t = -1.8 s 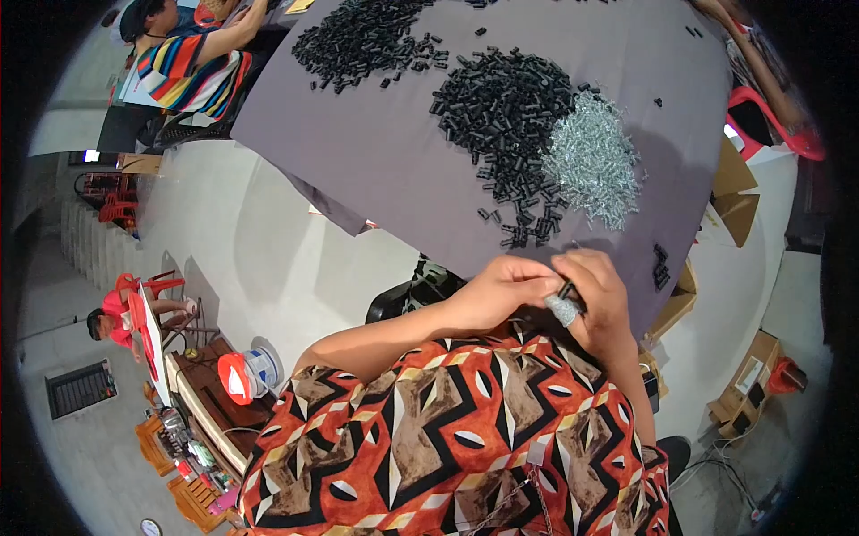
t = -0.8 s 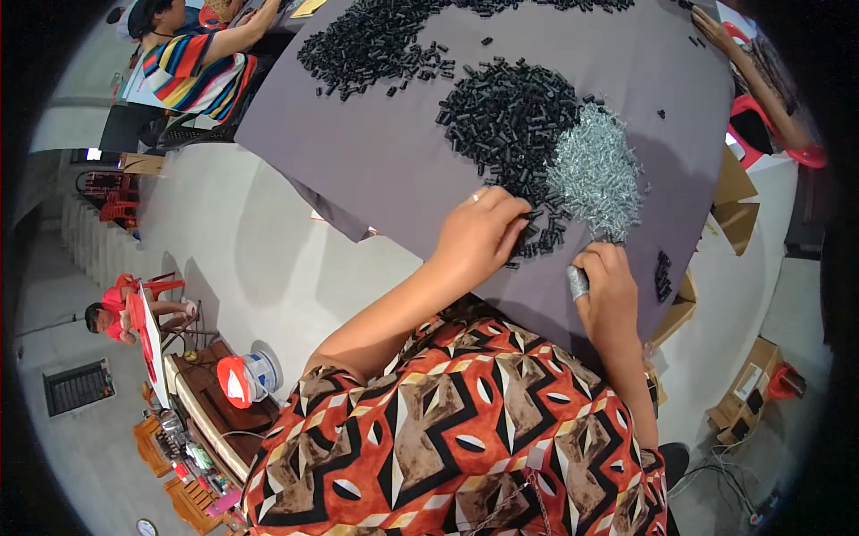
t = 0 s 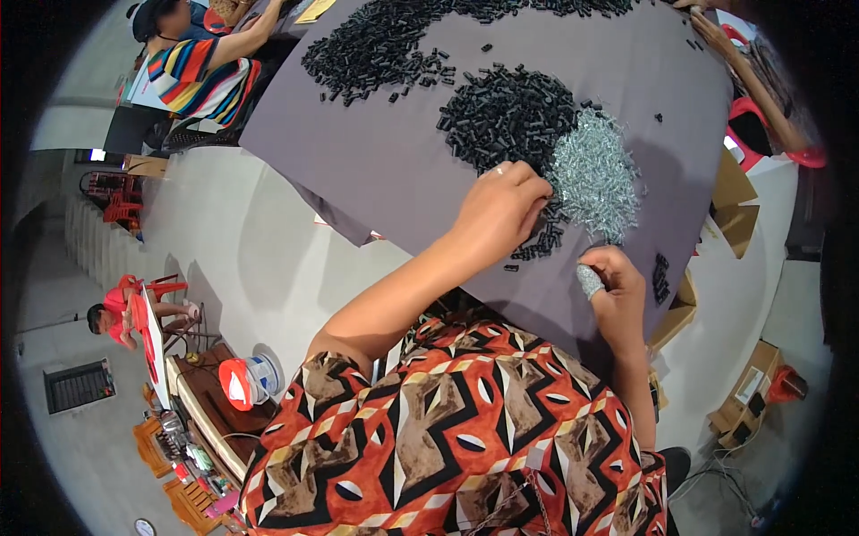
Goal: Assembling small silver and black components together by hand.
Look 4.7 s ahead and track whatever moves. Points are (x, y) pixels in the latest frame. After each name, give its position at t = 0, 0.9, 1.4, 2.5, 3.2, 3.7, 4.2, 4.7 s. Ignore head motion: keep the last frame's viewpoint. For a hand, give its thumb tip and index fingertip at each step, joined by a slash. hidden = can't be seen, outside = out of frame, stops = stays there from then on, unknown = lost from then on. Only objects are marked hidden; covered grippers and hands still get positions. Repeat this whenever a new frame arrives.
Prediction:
handful of black plastic tubes: (545, 201) (557, 249) (557, 264) (541, 309) (508, 278) (518, 278) (547, 287) (551, 286)
left hand: (539, 206)/(543, 197) (553, 255)/(560, 246) (559, 272)/(570, 263) (535, 315)/(542, 313) (503, 287)/(511, 277) (512, 285)/(520, 276) (541, 296)/(546, 294) (545, 294)/(552, 293)
right hand: (583, 276)/(585, 266) (584, 283)/(586, 264) (581, 292)/(583, 274) (552, 320)/(550, 305) (549, 294)/(531, 267) (552, 290)/(545, 270) (561, 295)/(557, 281) (560, 293)/(558, 277)

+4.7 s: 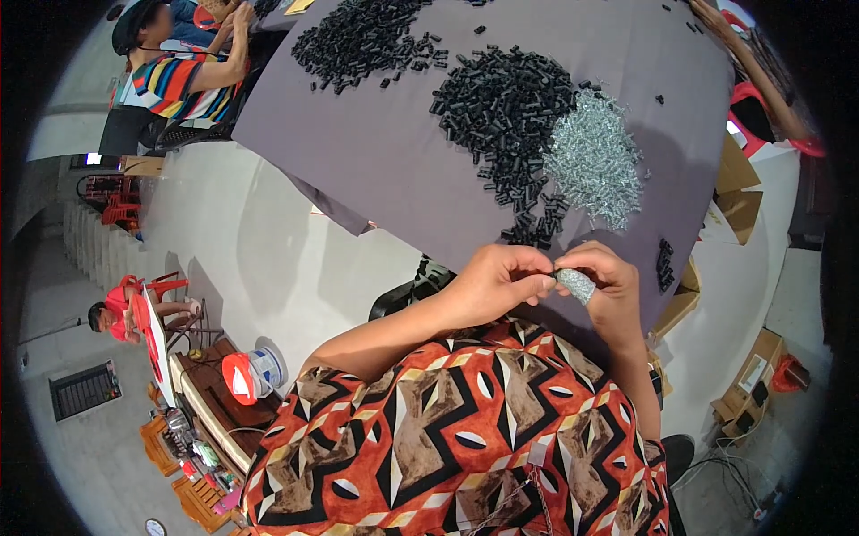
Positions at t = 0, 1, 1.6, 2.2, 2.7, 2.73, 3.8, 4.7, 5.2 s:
handful of black plastic tubes: (553, 273) (556, 270) (505, 231) (515, 253) (549, 270) (549, 270) (557, 273) (525, 247) (547, 263)
left hand: (547, 281)/(554, 280) (552, 280)/(556, 276) (502, 236)/(506, 237) (510, 258)/(515, 253) (537, 276)/(546, 271) (539, 277)/(548, 272) (551, 272)/(558, 276) (517, 253)/(525, 247) (541, 270)/(548, 266)
right hand: (562, 280)/(559, 263) (584, 274)/(577, 262) (582, 270)/(578, 252) (555, 280)/(545, 265) (562, 287)/(560, 265) (562, 286)/(560, 265) (579, 284)/(575, 240) (566, 275)/(555, 255) (570, 270)/(569, 254)

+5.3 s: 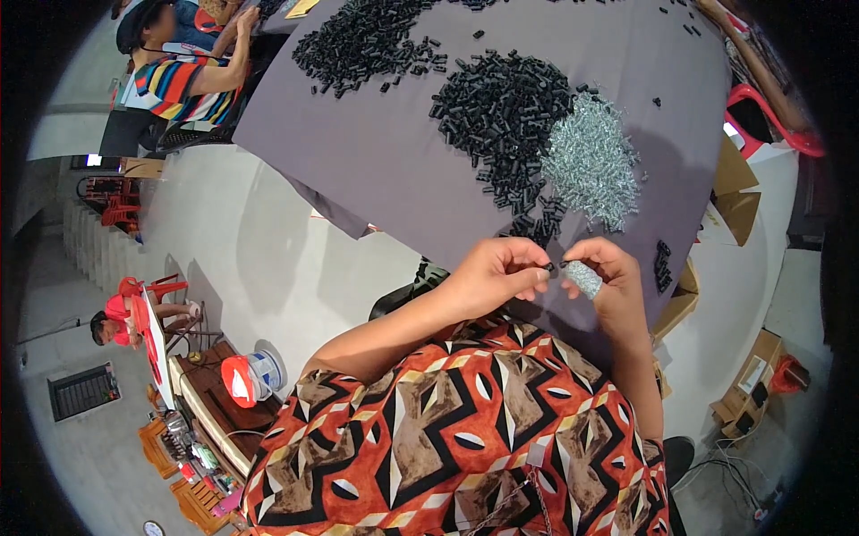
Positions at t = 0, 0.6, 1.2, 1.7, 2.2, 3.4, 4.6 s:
handful of black plastic tubes: (549, 267) (551, 269) (563, 278) (568, 274) (566, 275) (571, 270) (575, 295)
left hand: (541, 273)/(549, 270) (545, 276)/(549, 265) (557, 277)/(562, 281) (557, 282)/(562, 280) (555, 284)/(560, 281) (558, 277)/(566, 275) (558, 297)/(575, 293)
right hand: (567, 274)/(567, 259) (569, 280)/(564, 268) (570, 281)/(568, 273) (593, 268)/(583, 240) (577, 289)/(575, 267) (565, 290)/(573, 241) (549, 307)/(562, 265)

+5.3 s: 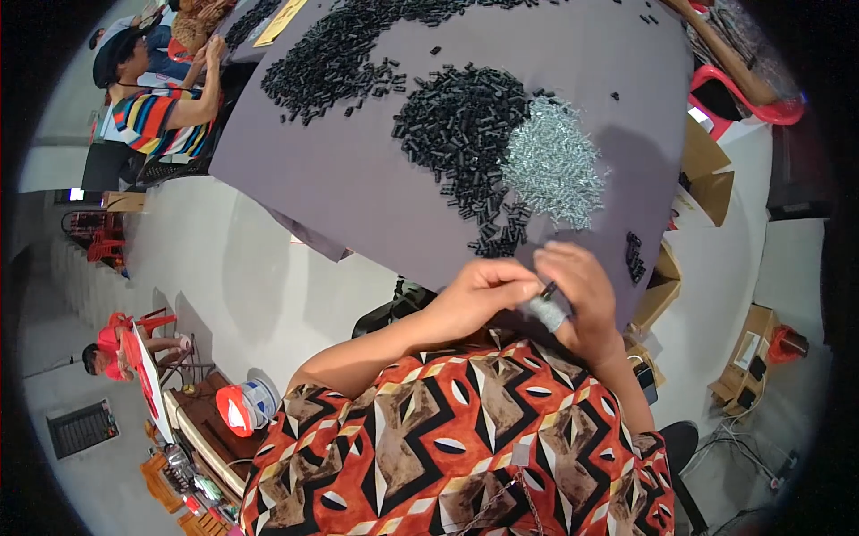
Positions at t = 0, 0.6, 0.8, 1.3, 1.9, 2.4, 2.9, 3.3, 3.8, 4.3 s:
small bunch of black plastic tubes: (634, 257) (638, 257) (652, 261) hidden hidden hidden hidden hidden hidden hidden
handful of black plastic tubes: hidden hidden hidden hidden hidden (517, 219) (506, 216) (503, 205) (500, 174) (510, 193)
left hand: (530, 285)/(540, 287) (483, 250)/(480, 230) (485, 255)/(486, 231) (482, 257)/(484, 242) (489, 262)/(493, 250) (512, 229)/(516, 215) (501, 226)/(502, 217) (496, 212)/(500, 200) (499, 181)/(497, 168) (508, 199)/(508, 187)
right hand: (546, 297)/(553, 264) (631, 253)/(640, 232) (647, 259)/(653, 240) (671, 254)/(675, 241) (563, 251)/(545, 221) (595, 258)/(589, 233) (571, 260)/(564, 234) (566, 257)/(562, 233) (573, 254)/(568, 234) (578, 263)/(574, 244)

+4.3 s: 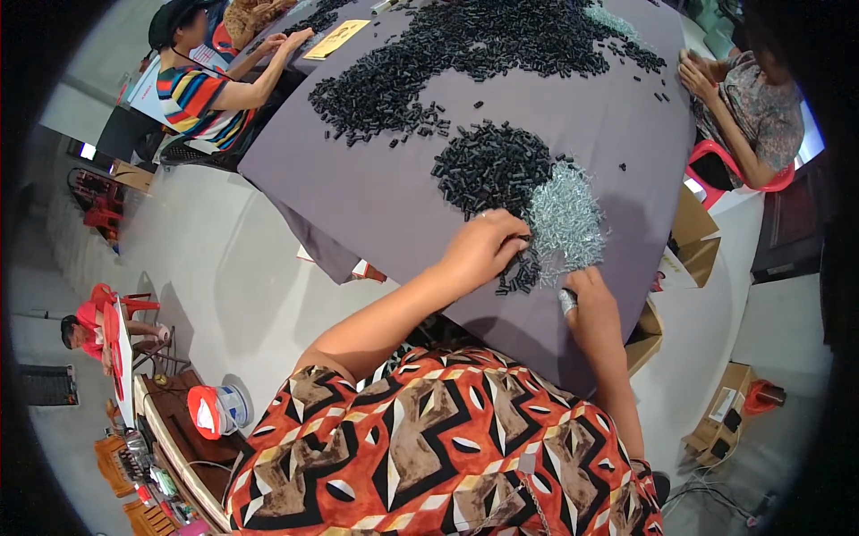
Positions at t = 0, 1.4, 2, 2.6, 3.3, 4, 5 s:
handful of black plastic tubes: (523, 239) (517, 296) (529, 303) (529, 316) (526, 332) (513, 300) (529, 308)
pinch of small silver springs: (564, 283) (552, 276) (536, 301) hidden hidden hidden hidden
left hand: (521, 243)/(522, 233) (511, 298)/(517, 296) (521, 297)/(530, 310) (523, 307)/(526, 326) (520, 331)/(525, 338) (503, 300)/(513, 309) (517, 311)/(526, 320)
right hand: (573, 305)/(571, 288) (565, 295)/(559, 279) (547, 314)/(544, 300) (538, 325)/(536, 312) (537, 337)/(535, 322) (549, 313)/(538, 295) (540, 311)/(538, 300)

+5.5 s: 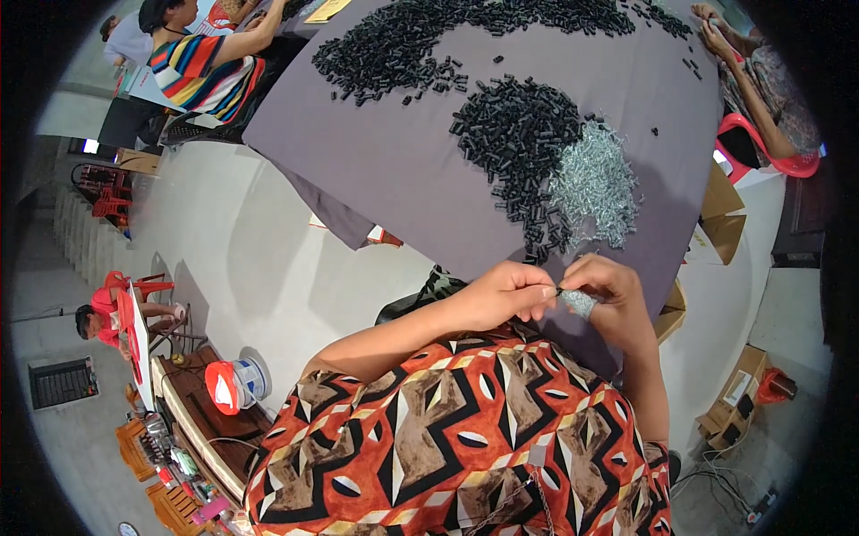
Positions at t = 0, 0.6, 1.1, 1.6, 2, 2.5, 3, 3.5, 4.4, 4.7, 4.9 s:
handful of black plastic tubes: (558, 291) (568, 277) (561, 277) (571, 267) (573, 288) (566, 292) (571, 294) hidden hidden hidden hidden
left hand: (551, 291)/(551, 306) (555, 281)/(561, 288) (556, 282)/(557, 287) (562, 273)/(571, 284) (556, 283)/(568, 288) (553, 290)/(566, 294) (559, 281)/(574, 296) (511, 263)/(513, 250) (514, 267)/(514, 258) (521, 244)/(521, 236) (526, 236)/(530, 226)
right hand: (568, 297)/(568, 284) (581, 289)/(574, 261) (567, 285)/(574, 277) (559, 297)/(567, 259) (553, 301)/(563, 271) (551, 307)/(560, 281) (559, 304)/(564, 271) (625, 286)/(632, 260) (582, 294)/(581, 276) (578, 292)/(574, 275) (576, 290)/(573, 273)

